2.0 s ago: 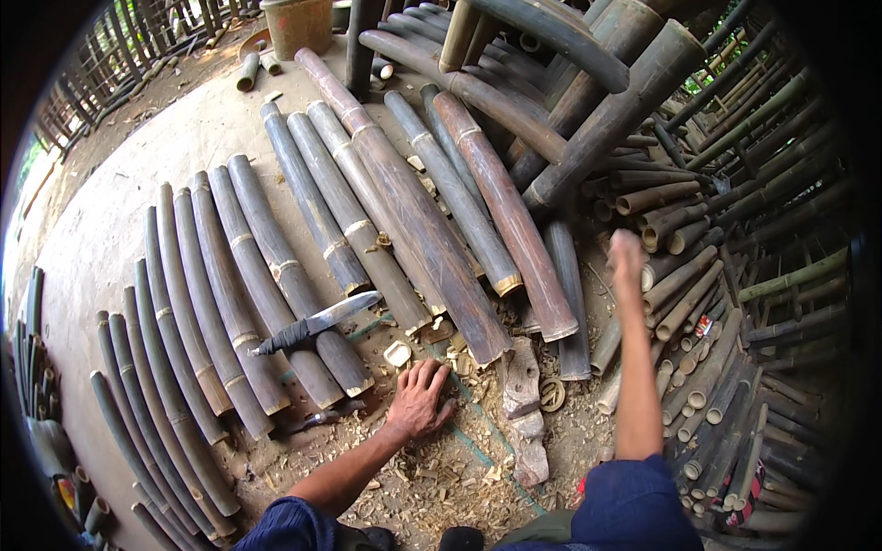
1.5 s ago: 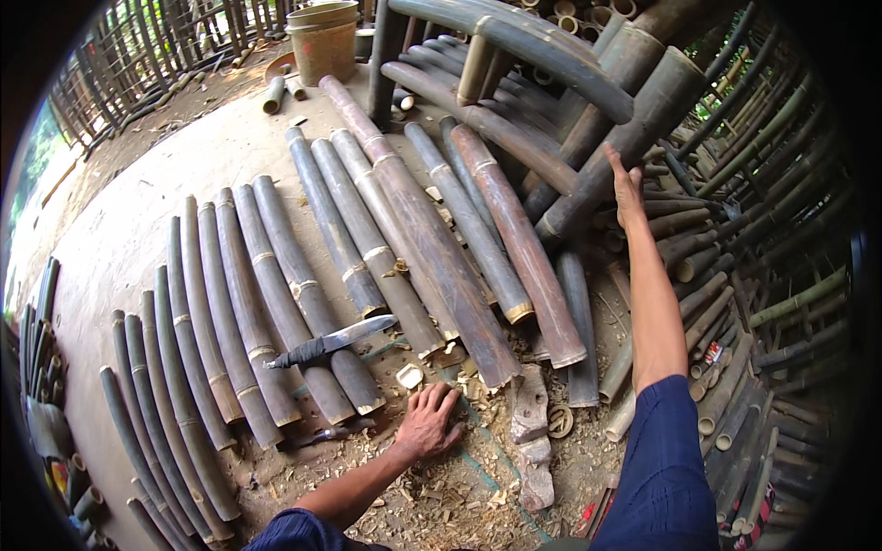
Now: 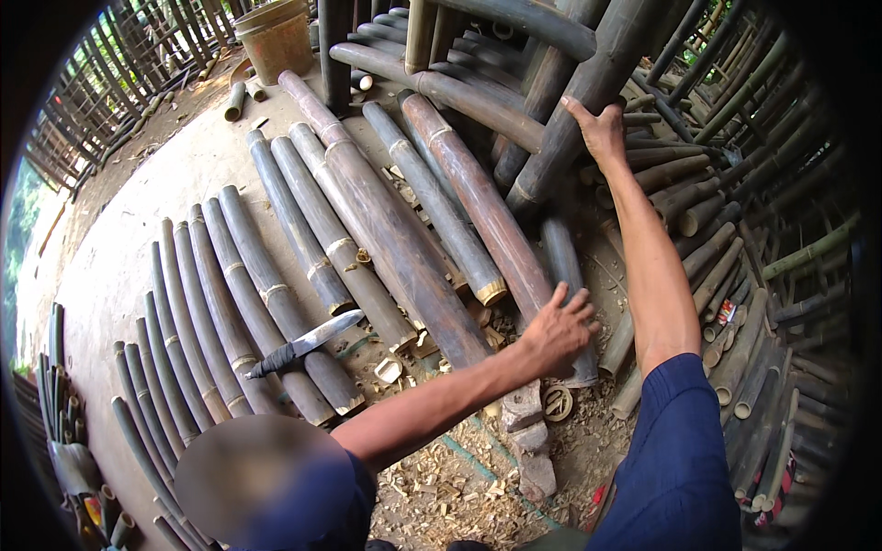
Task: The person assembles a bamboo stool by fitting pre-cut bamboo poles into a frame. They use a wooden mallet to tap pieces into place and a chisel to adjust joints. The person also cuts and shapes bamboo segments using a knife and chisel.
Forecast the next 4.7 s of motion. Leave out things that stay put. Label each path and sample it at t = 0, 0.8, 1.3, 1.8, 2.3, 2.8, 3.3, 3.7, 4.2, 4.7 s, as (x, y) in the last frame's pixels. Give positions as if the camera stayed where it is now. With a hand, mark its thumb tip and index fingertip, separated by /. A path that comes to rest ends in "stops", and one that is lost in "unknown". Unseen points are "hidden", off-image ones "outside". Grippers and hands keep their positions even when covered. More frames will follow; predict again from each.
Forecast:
bamboo stool frame: (475, 69) (484, 81) (510, 75) (528, 80) (534, 82) (520, 80) (515, 76) (527, 73) (522, 76) (509, 81)
long reddish-brown bamboo pole: (485, 209) (485, 209) (485, 209) (513, 219) (550, 303) (560, 339) (536, 332) (563, 367) (694, 384) (689, 310)
left hand: (567, 355)/(592, 323) (584, 168)/(583, 97) (650, 43)/outside (636, 40)/outside (644, 44)/outside (633, 36)/outside (630, 40)/outside (629, 35)/outside (629, 40)/outside (637, 39)/outside
right hand: (567, 101)/(595, 103) (566, 102)/(603, 102) (558, 104)/(598, 101) (507, 289)/(535, 260) (561, 439)/(567, 385) (536, 393)/(576, 343) (522, 366)/(550, 319) outside/(593, 507) (666, 451)/(687, 422) (670, 297)/(694, 278)

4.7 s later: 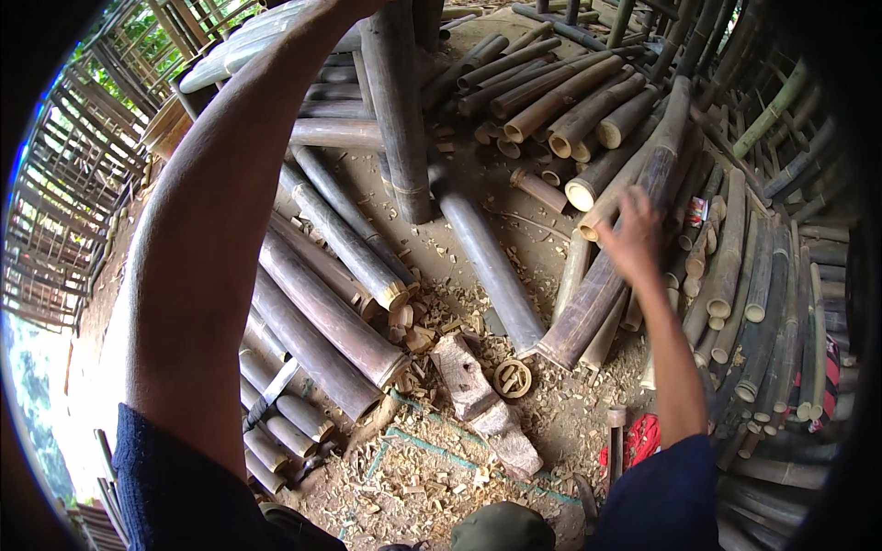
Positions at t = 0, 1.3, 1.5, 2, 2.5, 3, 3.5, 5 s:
bamboo stool frame: (338, 96) (326, 91) (321, 96) (303, 97) (287, 98) (269, 100) stops
long reddish-brown bamboo pole: (634, 227) (656, 219) stops
left hand: outside (296, 354)/(274, 332) (293, 356)/(276, 335) (296, 358)/(285, 339) stops
right hand: (604, 222)/(627, 189) (474, 216)/(506, 155) (414, 129)/(457, 99) (366, 115)/(416, 100) (361, 124)/(400, 113) (329, 115)/(375, 103) (384, 61)/(435, 57) (306, 133)/(331, 125)

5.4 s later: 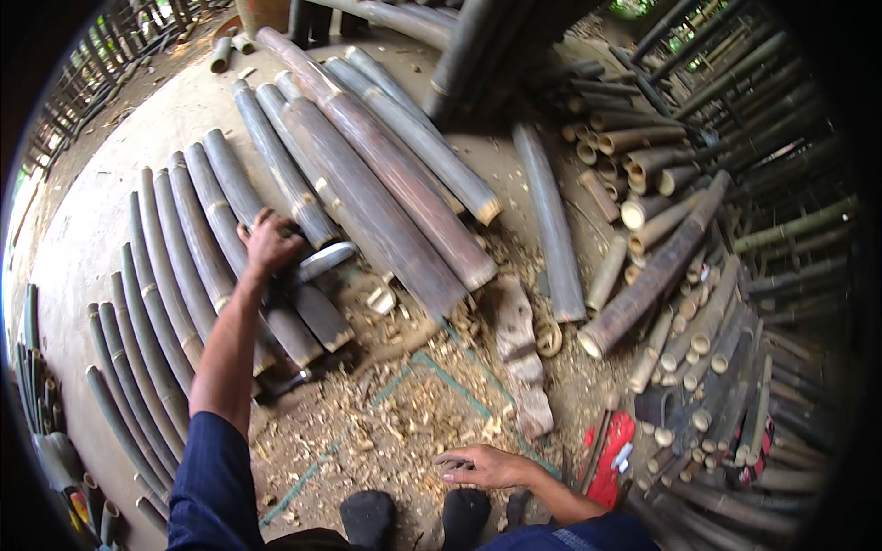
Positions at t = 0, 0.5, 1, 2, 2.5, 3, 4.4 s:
thick purplish bamboo segment: (369, 209) (369, 209) (373, 197) (390, 364) (349, 427) (349, 429) (363, 437)
pale wooden block: (521, 355) (521, 355) (521, 355) (519, 369) (470, 444) (473, 459) (473, 459)
long machete with dark handle: hidden hidden hidden hidden (568, 493) (560, 482) (507, 452)
left hand: (297, 237)/(292, 220) (532, 499)/(560, 453) (417, 437)/(415, 422) (362, 458)/(344, 398) (324, 458)/(341, 419) (370, 458)/(376, 432) (383, 462)/(391, 437)
right hand: (445, 474)/(436, 461) (494, 471)/(466, 432) (422, 306)/(461, 248) (498, 432)/(536, 397) (451, 511)/(476, 481) (553, 513)/(567, 505) (513, 489)/(524, 465)

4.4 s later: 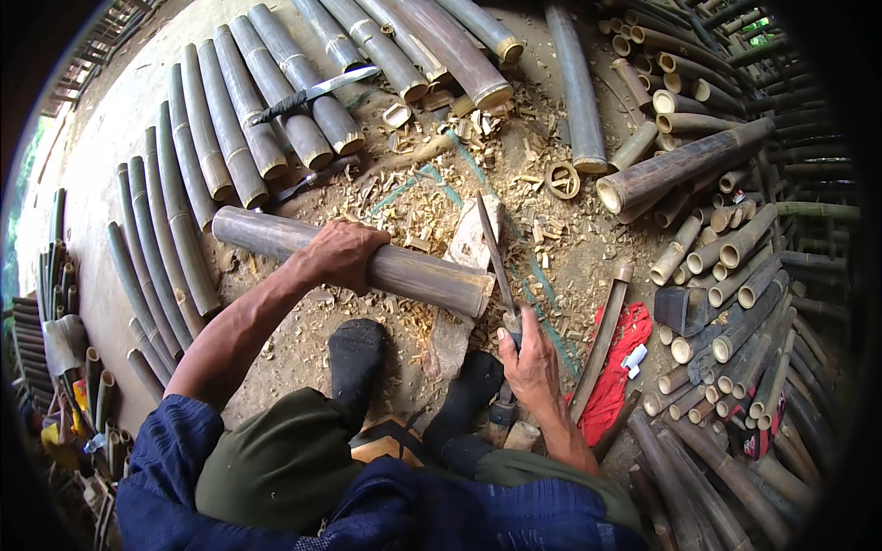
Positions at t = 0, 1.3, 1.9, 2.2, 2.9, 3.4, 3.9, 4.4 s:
long machete with dark handle: (500, 275) (492, 262) (496, 257) (487, 255) (485, 260) (488, 252) (514, 275) (485, 257)
right hand: (503, 333)/(520, 303) (492, 322)/(508, 309) (502, 318)/(515, 309) (494, 314)/(509, 302) (496, 317)/(508, 304) (495, 319)/(511, 304) (497, 318)/(513, 303) (501, 310)/(513, 294)

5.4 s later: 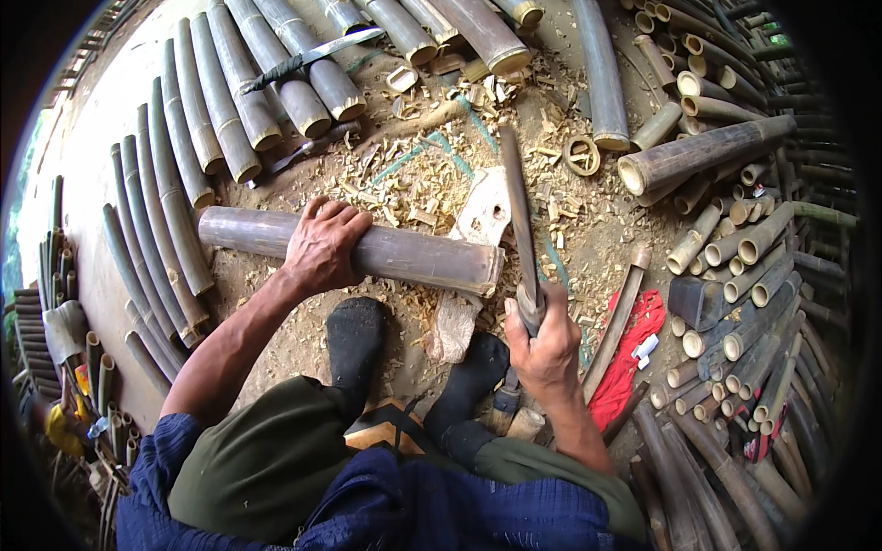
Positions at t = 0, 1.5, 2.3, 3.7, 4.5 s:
long machete with dark handle: (522, 234) (516, 220) (523, 228) (502, 235) (498, 233)

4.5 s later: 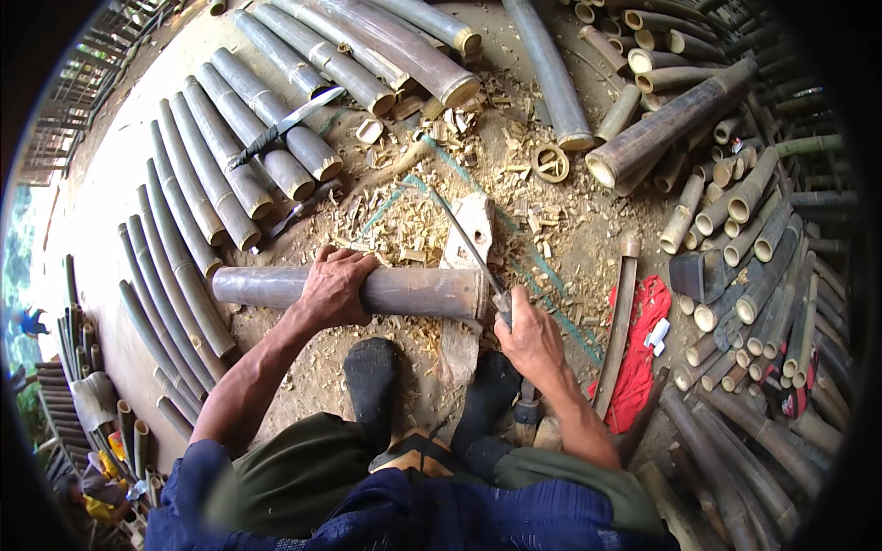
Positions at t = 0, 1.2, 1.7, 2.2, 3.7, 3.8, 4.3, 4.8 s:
long machete with dark handle: (475, 256) (477, 255) (479, 243) (491, 262) (477, 239) (508, 271) (488, 262) (496, 269)
right hand: (497, 316)/(512, 306) (502, 314)/(514, 306) (497, 319)/(515, 304) (498, 324)/(513, 311) (501, 325)/(519, 308) (503, 322)/(519, 306) (517, 320)/(531, 308) (517, 325)/(532, 310)

